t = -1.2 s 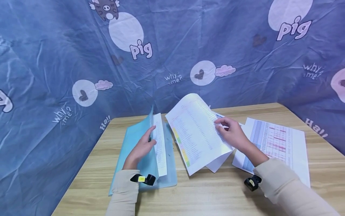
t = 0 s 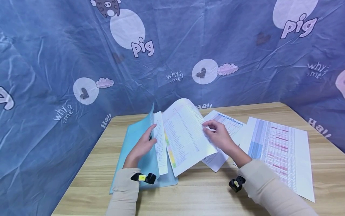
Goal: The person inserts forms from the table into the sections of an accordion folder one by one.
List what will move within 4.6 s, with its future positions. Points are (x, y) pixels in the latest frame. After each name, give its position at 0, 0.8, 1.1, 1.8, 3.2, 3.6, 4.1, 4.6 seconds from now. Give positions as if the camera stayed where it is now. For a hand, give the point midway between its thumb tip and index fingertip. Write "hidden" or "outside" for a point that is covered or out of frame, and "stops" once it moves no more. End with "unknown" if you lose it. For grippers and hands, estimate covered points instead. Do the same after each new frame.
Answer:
white form with yellow-green stripe: (186, 136) (181, 136) (179, 137) (176, 137) (172, 139) (172, 139) (171, 142) (171, 144)
right hand: (208, 128) (202, 130) (200, 131) (195, 132) (182, 140) (184, 136) (182, 142) (182, 145)

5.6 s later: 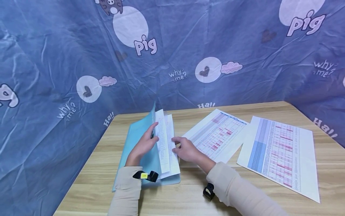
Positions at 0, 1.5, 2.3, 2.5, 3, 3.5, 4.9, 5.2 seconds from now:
right hand: (175, 145) (174, 143) (177, 143) (180, 143) (177, 144) (174, 143) (166, 143) (168, 144)

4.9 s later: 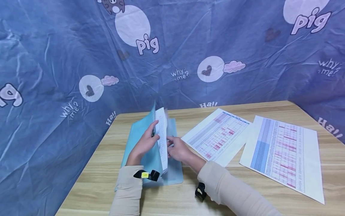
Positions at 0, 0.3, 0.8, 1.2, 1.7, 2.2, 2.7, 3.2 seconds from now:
right hand: (168, 143) (170, 144) (177, 146) (190, 142) (213, 140) (226, 141) (241, 144) (259, 147)

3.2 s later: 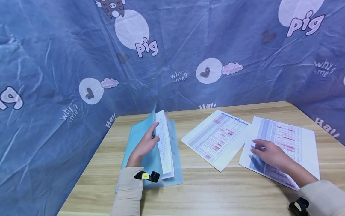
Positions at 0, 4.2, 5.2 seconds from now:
form with blue and red columns: (282, 151) hidden (284, 129)

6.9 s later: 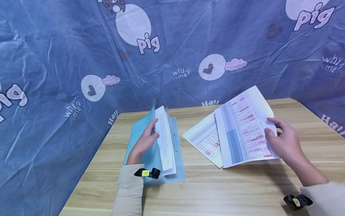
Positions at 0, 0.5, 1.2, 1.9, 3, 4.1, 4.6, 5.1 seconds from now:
form with blue and red columns: (245, 129) (234, 130) (221, 131) (209, 133) (200, 132) (194, 134) (190, 135) (187, 136)
right hand: (274, 124) (260, 124) (244, 125) (231, 125) (222, 123) (214, 125) (209, 126) (204, 127)

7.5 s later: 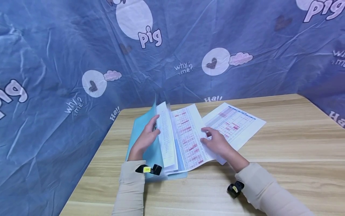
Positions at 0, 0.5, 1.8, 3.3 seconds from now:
form with blue and red columns: (188, 139) (189, 139) (185, 135) (177, 135)
right hand: (206, 135) (209, 135) (206, 134) (192, 135)

